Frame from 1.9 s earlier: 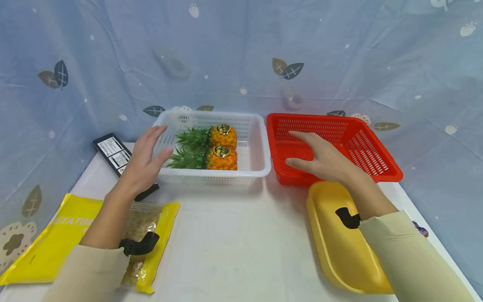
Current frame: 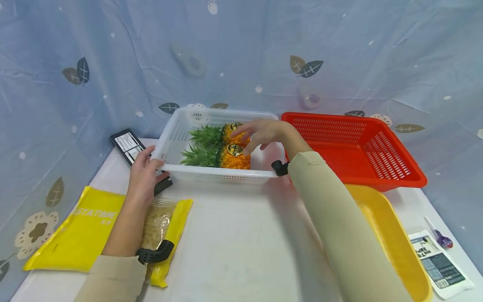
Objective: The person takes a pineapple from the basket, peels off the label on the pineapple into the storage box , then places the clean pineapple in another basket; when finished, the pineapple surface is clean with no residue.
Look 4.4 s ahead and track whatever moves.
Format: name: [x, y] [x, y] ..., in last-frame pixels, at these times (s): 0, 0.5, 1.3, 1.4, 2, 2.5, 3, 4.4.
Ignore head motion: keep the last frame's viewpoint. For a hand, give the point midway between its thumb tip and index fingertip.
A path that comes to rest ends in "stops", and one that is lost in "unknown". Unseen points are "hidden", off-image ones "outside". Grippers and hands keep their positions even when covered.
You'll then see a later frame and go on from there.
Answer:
orange pineapple with green crown: [226, 157] [226, 157] [226, 157] [226, 157] [224, 158] [224, 158] [224, 157] [230, 144]
round black and gold label: [235, 150] [235, 150] [235, 150] [235, 150] [233, 150] [233, 150] [233, 150] [243, 131]
right hand: [238, 146] [235, 152] [234, 155] [234, 155] [231, 157] [231, 158] [230, 159] [242, 139]

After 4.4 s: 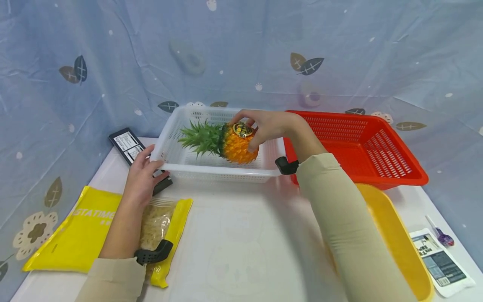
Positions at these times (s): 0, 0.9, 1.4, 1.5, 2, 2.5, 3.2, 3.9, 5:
orange pineapple with green crown: [230, 143] [244, 147] [249, 169] [250, 173] [251, 196] [254, 209] [256, 217] stops
round black and gold label: [243, 129] [259, 134] [266, 155] [267, 159] [269, 182] [270, 197] [271, 206] stops
left hand: [158, 151] [159, 150] [160, 150] [160, 150] [159, 150] [159, 150] [159, 150] [136, 148] [248, 200]
right hand: [242, 137] [258, 142] [266, 164] [269, 168] [268, 193] [269, 208] [270, 217] stops

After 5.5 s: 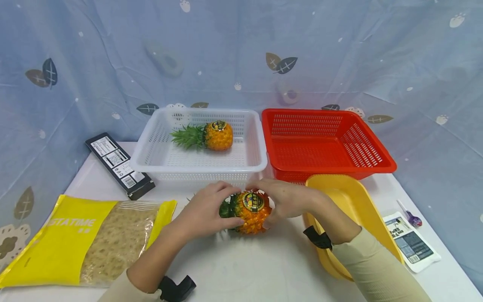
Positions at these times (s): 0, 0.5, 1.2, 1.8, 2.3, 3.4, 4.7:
round black and gold label: [253, 201] [253, 201] [252, 202] [253, 201] [253, 201] [261, 197] [315, 191]
right hand: [254, 210] [256, 196] [254, 198] [254, 196] [255, 196] [265, 189] [319, 184]

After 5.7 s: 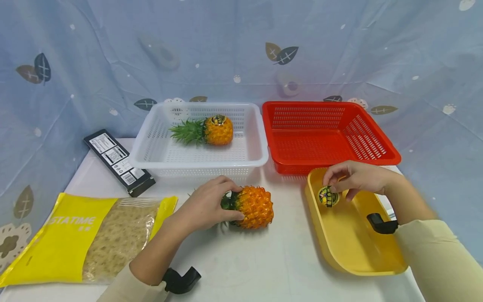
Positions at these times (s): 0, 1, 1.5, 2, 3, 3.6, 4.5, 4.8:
right hand: [331, 190] [323, 197] [322, 196] [326, 196] [317, 179] [290, 177] [253, 198] [251, 200]

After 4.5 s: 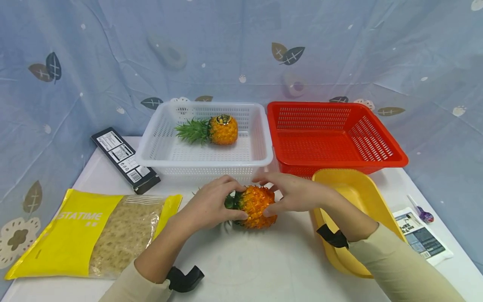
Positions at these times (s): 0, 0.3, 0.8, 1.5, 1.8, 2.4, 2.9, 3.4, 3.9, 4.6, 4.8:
orange pineapple with green crown: [246, 207] [246, 207] [246, 207] [247, 206] [250, 204] [269, 194] [288, 174] [307, 150] [319, 134] [325, 127] [326, 124]
left hand: [247, 204] [247, 205] [247, 205] [248, 204] [240, 191] [190, 161] [155, 154] [136, 150] [138, 150] [142, 150] [142, 149]
right hand: [257, 198] [255, 200] [253, 204] [257, 206] [263, 202] [283, 188] [307, 168] [324, 144] [334, 130] [343, 122] [344, 120]

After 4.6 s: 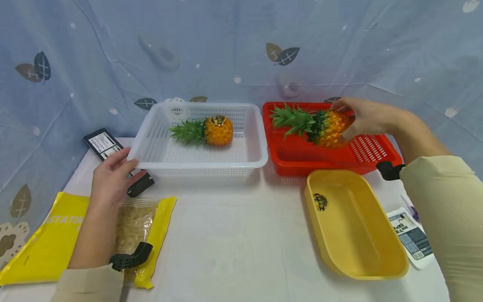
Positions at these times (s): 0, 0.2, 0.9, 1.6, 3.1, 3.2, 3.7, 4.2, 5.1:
right hand: [337, 123] [338, 121] [335, 123] [331, 127] [331, 120] [329, 118] [316, 114] [294, 107] unknown

